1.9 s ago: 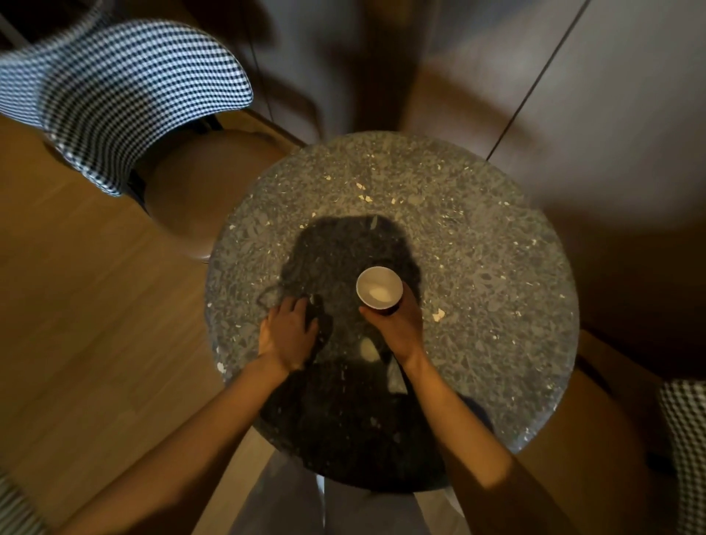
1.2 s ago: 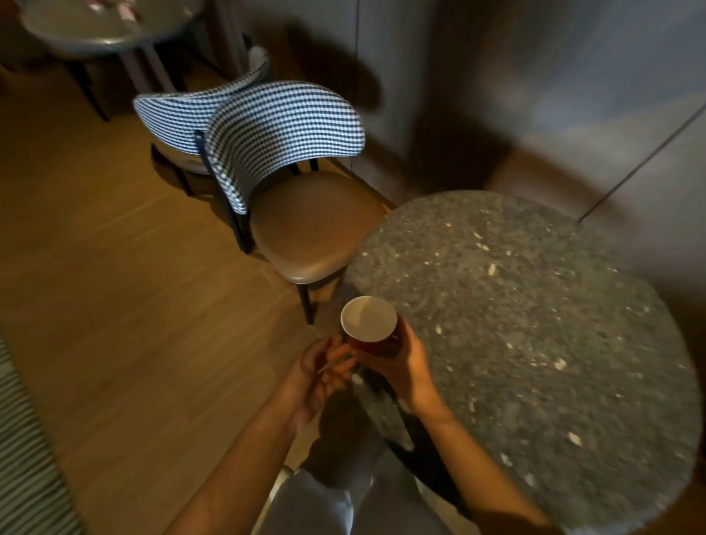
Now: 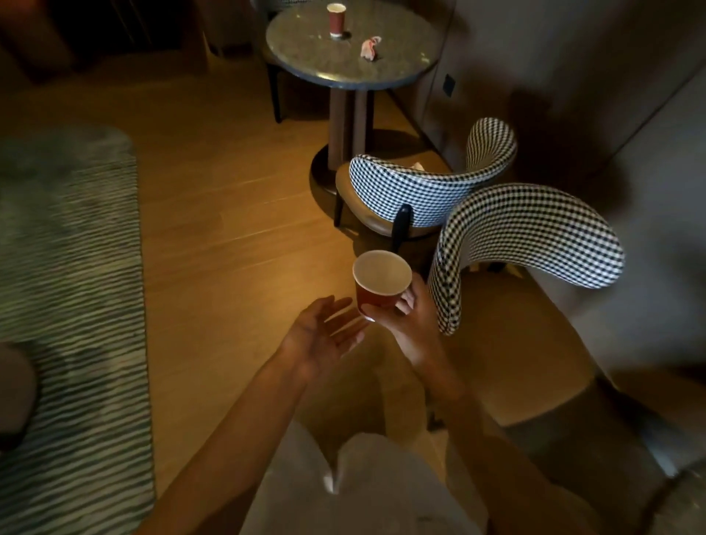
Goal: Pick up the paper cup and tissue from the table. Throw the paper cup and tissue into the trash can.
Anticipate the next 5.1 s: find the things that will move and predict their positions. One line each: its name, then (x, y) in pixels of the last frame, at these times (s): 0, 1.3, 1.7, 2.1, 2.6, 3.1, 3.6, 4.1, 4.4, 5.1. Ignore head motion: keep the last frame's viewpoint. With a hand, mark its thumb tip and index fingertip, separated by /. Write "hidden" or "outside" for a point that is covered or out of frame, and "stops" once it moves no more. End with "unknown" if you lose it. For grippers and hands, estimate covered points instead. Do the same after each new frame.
red paper cup: (382, 282) (422, 93) (441, 111) (436, 153) (432, 171) (435, 159) (423, 100) (369, 114) (287, 179) (169, 510)
crumpled white tissue: (418, 168) (418, 168) (418, 168) (418, 168) (413, 174) (409, 158) (404, 74) (370, 79) (317, 143) (296, 448)
left hand: (337, 302)/(355, 306) (398, 89)/(405, 98) (422, 104)/(423, 112) (416, 163)/(426, 148) (413, 181)/(422, 175) (411, 157)/(419, 154) (407, 77)/(416, 73) (371, 86)/(381, 80) (315, 152)/(327, 149) (280, 461)/(293, 488)
right hand: (364, 314)/(388, 274) (407, 92)/(434, 100) (427, 107)/(451, 120) (424, 149)/(442, 160) (420, 167)/(436, 177) (423, 152)/(438, 166) (405, 96)/(427, 108) (357, 108)/(376, 122) (285, 165)/(290, 192) (206, 461)/outside

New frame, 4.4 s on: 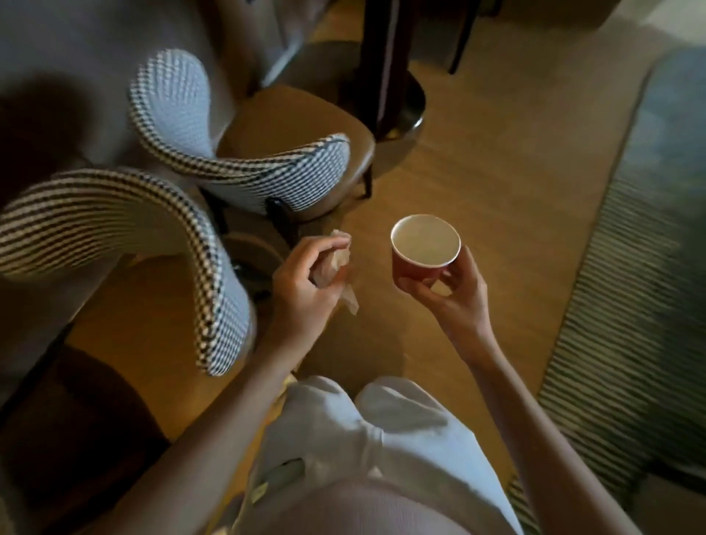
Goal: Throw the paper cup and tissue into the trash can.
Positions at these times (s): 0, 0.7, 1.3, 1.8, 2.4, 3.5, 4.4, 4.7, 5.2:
red paper cup: (424, 250) (596, 180) outside outside outside outside outside outside outside
crumpled white tissue: (339, 268) (593, 50) outside outside outside outside outside outside outside
left hand: (350, 265)/(343, 241) (605, 57)/(612, 32) outside outside outside outside outside outside outside
right hand: (399, 284)/(431, 238) (641, 104)/(691, 89) outside outside outside outside outside outside outside

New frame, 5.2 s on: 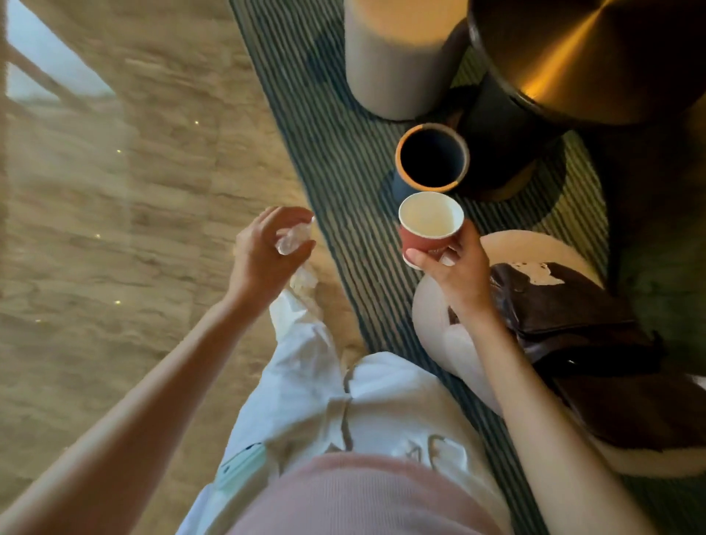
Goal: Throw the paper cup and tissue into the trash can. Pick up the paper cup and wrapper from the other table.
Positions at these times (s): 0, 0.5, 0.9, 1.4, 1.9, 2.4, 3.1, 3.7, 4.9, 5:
red paper cup: (429, 226) (450, 179) (462, 191) (430, 212) (430, 183) (429, 178) (429, 178) hidden hidden hidden
crumpled white tissue: (296, 239) (365, 76) (426, 100) (433, 140) hidden hidden hidden hidden hidden hidden
left hand: (312, 243)/(312, 219) (373, 77)/(381, 64) (430, 101)/(443, 91) (441, 135)/(448, 129) (422, 106)/(433, 95) (405, 85)/(419, 76) (361, 235)/(389, 232) outside outside outside
right hand: (411, 256)/(442, 217) (428, 122)/(467, 103) (460, 118)/(491, 120) (430, 147)/(454, 150) (440, 123)/(461, 139) (433, 118)/(447, 132) (328, 315)/(346, 333) outside outside outside

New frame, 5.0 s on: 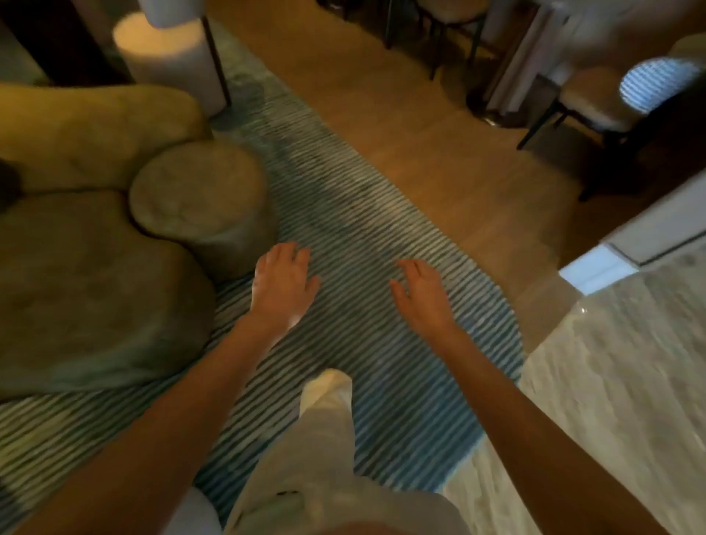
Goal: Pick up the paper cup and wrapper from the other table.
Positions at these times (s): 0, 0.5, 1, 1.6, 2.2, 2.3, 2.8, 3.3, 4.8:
left hand: (316, 273)/(303, 248) (355, 109)/(346, 95) (387, 17)/(379, 11) outside outside outside outside outside outside
right hand: (393, 281)/(401, 270) (411, 117)/(417, 120) (421, 21)/(425, 19) outside outside outside outside outside outside

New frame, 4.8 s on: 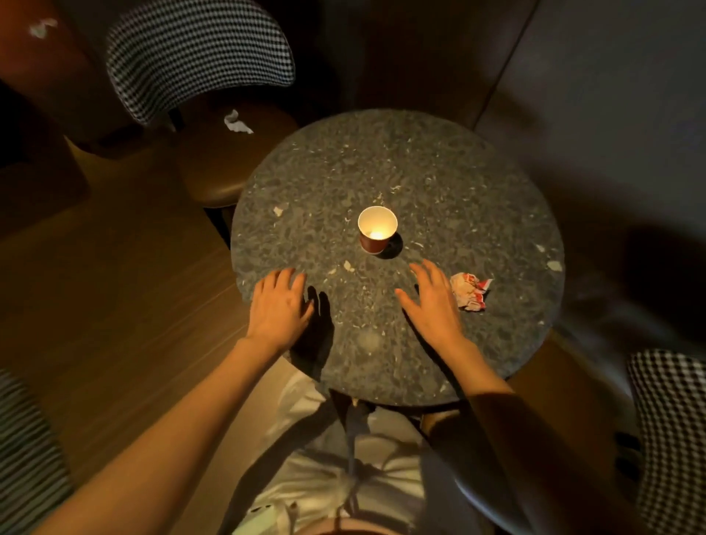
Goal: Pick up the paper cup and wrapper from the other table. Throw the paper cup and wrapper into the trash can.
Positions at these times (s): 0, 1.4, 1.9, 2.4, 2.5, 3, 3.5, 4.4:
red paper cup: (377, 229) (507, 327) (521, 397) (532, 476) outside outside hidden hidden
crumpled red and white wrapper: (470, 291) (470, 291) (463, 306) (474, 369) (492, 411) outside hidden hidden
left hand: (310, 304)/(300, 277) (438, 298)/(454, 272) (455, 308)/(475, 290) (462, 375)/(498, 361) (477, 417)/(518, 407) outside unknown
right hand: (398, 290)/(413, 264) (477, 327)/(524, 332) (491, 396)/(540, 403) (498, 456)/(556, 493) (514, 515)/outside outside unknown

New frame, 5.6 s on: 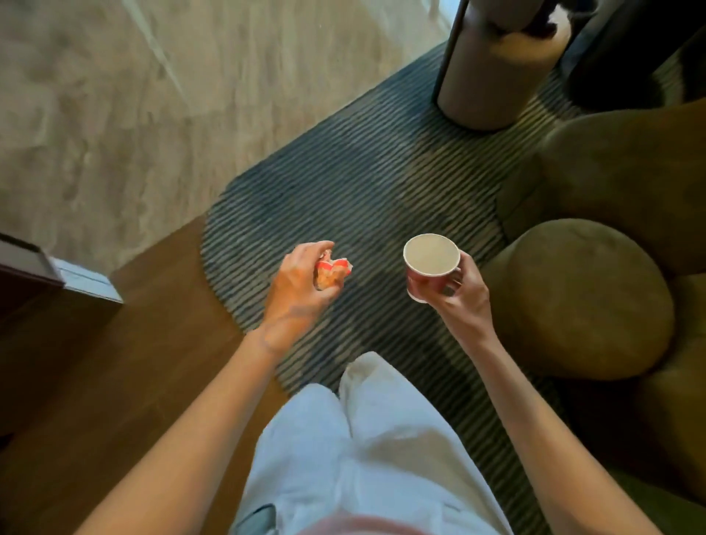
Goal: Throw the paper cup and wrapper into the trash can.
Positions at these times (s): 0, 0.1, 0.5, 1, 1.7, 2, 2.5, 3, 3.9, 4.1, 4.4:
red paper cup: (429, 265) (428, 221) (408, 77) outside outside outside outside outside outside outside outside
crumpled red and white wrapper: (332, 271) (337, 222) (317, 62) outside outside outside outside outside hidden hidden hidden
left hand: (343, 280)/(332, 247) (346, 231)/(335, 201) (325, 66)/(317, 45) outside outside outside outside outside outside outside outside
right hand: (410, 282)/(442, 248) (409, 231)/(440, 200) (389, 69)/(416, 51) outside outside outside outside outside outside outside outside

